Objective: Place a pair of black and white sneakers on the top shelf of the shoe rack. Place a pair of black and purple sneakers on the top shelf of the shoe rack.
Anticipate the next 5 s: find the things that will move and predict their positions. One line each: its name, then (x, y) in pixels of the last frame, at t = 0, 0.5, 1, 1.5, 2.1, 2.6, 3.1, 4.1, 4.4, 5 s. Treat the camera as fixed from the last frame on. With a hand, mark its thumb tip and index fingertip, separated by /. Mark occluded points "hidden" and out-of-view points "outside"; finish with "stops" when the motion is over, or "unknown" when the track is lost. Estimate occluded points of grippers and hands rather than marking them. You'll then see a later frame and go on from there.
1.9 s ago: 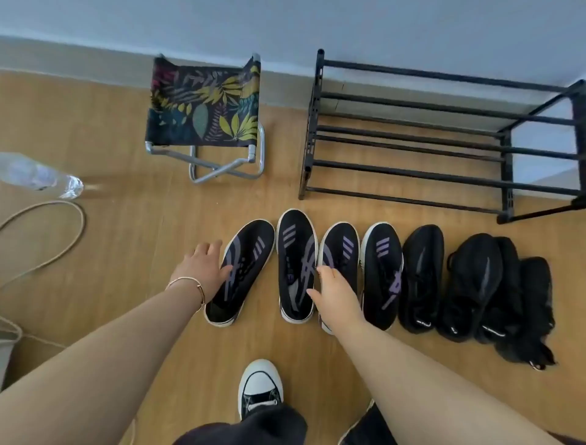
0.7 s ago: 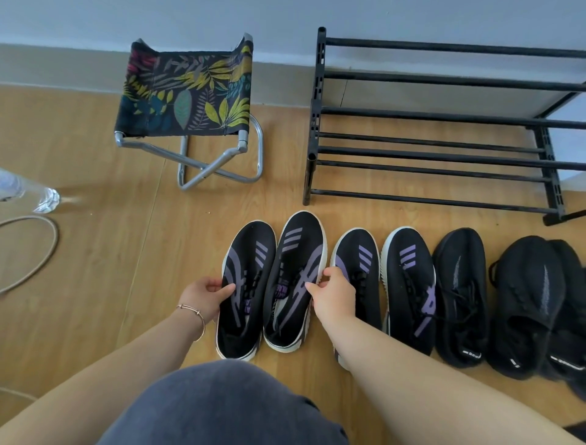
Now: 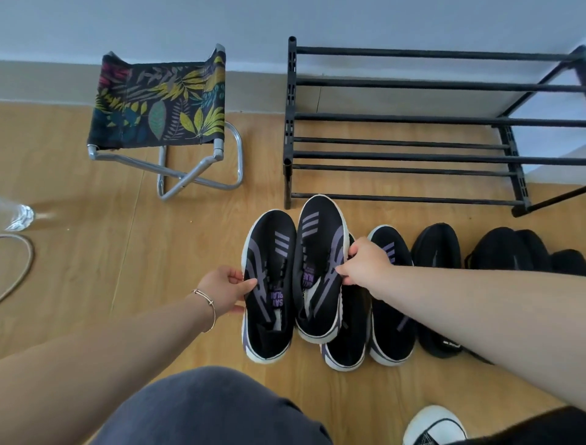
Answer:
black sneaker with grey-purple stripes and white sole: (269, 284) (319, 236) (323, 226) (328, 224) (327, 215) (330, 167) (331, 149) (340, 143) stops
black sneaker with grey-purple stripes and white sole: (320, 268) (370, 222) (373, 215) (378, 211) (375, 202) (375, 162) (375, 150) (389, 143) stops
left hand: (254, 282)/(246, 282) (304, 232)/(296, 235) (309, 221)/(298, 223) (315, 260)/(299, 244) (326, 264)/(304, 238) (328, 208)/(304, 200) (328, 190)/(319, 193) (337, 216)/(307, 189) (354, 257)/(332, 224) (349, 296)/(310, 278)
right hand: (336, 269)/(345, 260) (388, 224)/(397, 208) (391, 215)/(395, 205) (377, 273)/(386, 249) (378, 243)/(388, 232) (380, 200)/(388, 190) (380, 190)/(390, 179) (394, 218)/(399, 192) (402, 254)/(398, 225) (395, 300)/(412, 278)

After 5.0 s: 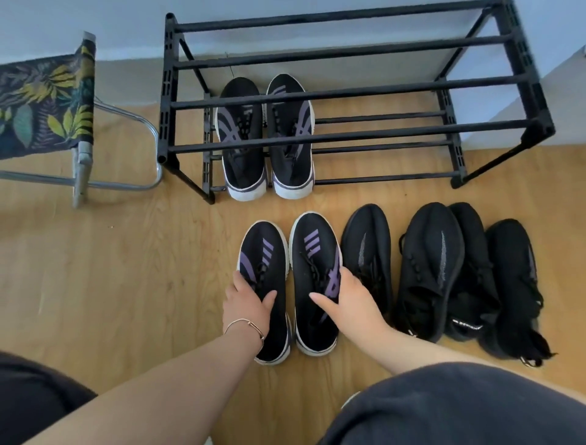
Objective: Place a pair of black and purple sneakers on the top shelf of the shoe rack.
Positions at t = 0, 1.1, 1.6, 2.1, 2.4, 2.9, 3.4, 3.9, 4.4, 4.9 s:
black and purple laced sneaker: (265, 289) (259, 280) (237, 246) (220, 258) (208, 194) (215, 127) (217, 115) (211, 110) (211, 105) (204, 64)
black and purple laced sneaker: (315, 283) (311, 273) (304, 237) (303, 245) (292, 185) (298, 127) (292, 112) (286, 104) (283, 97) (274, 58)
left hand: (273, 289)/(235, 274) (249, 276)/(242, 275) (220, 245)/(218, 249) (196, 244)/(198, 250) (178, 190)/(178, 190) (193, 115)/(192, 124) (179, 98)/(176, 106) (233, 199)/(177, 123) (227, 185)/(185, 140) (215, 135)/(187, 106)
right hand: (313, 292)/(339, 265) (328, 279)/(338, 264) (321, 246)/(337, 228) (328, 238)/(336, 235) (315, 187)/(318, 177) (316, 125)/(324, 118) (307, 103)/(322, 106) (280, 194)/(305, 117) (280, 179)/(304, 111) (270, 129)/(287, 71)

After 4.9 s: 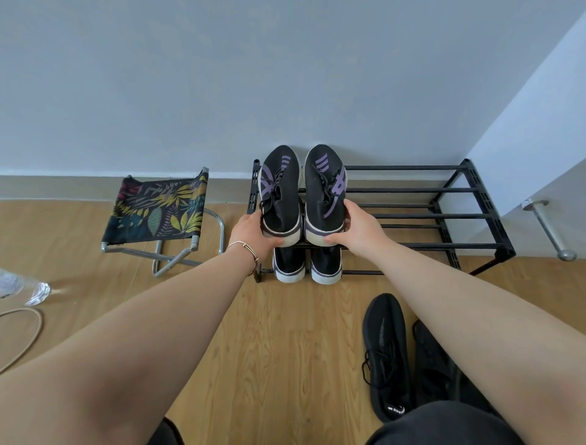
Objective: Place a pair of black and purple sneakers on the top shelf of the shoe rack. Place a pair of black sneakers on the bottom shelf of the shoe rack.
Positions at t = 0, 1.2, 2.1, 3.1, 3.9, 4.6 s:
all-black knit sneaker: (387, 356) (387, 356) (394, 355) (389, 301) (379, 282) (377, 280)
all-black knit sneaker: (434, 367) (434, 367) (444, 359) (434, 306) (419, 288) (417, 287)
left hand: (285, 239)/(267, 218) (375, 277)/(361, 235) (389, 351)/(369, 347) (378, 300)/(364, 288) (374, 287)/(355, 277) (385, 335)/(359, 312)
right hand: (323, 239)/(334, 204) (414, 280)/(434, 240) (441, 366)/(467, 357) (443, 310)/(454, 297) (430, 291)/(444, 287) (404, 337)/(436, 321)

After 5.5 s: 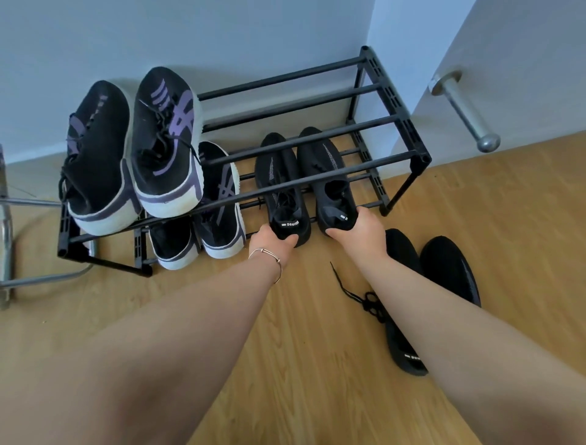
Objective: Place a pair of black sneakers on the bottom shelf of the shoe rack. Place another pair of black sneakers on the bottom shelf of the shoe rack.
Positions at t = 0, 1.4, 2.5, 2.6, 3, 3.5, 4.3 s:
all-black knit sneaker: (282, 189) (276, 175) stops
all-black knit sneaker: (327, 181) (321, 164) stops
all-black knit sneaker: (405, 307) (405, 307) (426, 307) (423, 304) (423, 300) (426, 298) (344, 292)
all-black knit sneaker: (451, 273) (451, 273) (455, 310) (452, 310) (452, 307) (450, 309) (394, 287)
left hand: (294, 234)/(275, 232) (297, 240)/(277, 203) (400, 298)/(368, 291) (401, 303)/(372, 298) (406, 303)/(376, 302) (391, 295)/(383, 289) (313, 265)/(307, 258)
right hand: (328, 228)/(355, 211) (350, 252)/(360, 209) (460, 312)/(480, 303) (459, 312)/(472, 309) (460, 313)/(463, 303) (466, 322)/(475, 316) (411, 291)/(423, 283)

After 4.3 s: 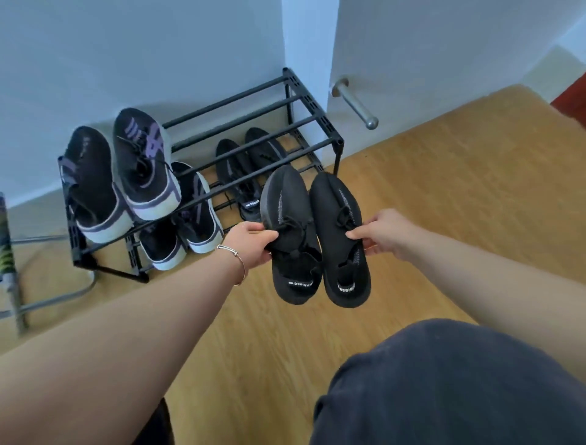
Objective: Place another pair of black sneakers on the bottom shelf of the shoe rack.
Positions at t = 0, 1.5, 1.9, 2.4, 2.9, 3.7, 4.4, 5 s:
all-black knit sneaker: (290, 235) (281, 231) (280, 238) (244, 177) (234, 151) (234, 155) (214, 125) (207, 125)
all-black knit sneaker: (340, 239) (329, 233) (332, 233) (302, 170) (283, 148) (280, 144) (258, 116) (251, 113)
left hand: (275, 233)/(271, 231) (283, 252)/(265, 246) (279, 260)/(265, 250) (248, 202)/(238, 196) (232, 170)/(229, 173) (267, 207)/(212, 178) (242, 173)/(202, 147) (237, 171)/(192, 142)
right hand: (348, 237)/(358, 231) (343, 239)/(345, 232) (347, 237)/(349, 228) (319, 174)/(318, 167) (290, 142)/(298, 142) (300, 197)/(296, 145) (269, 161)/(272, 111) (265, 155)/(269, 97)

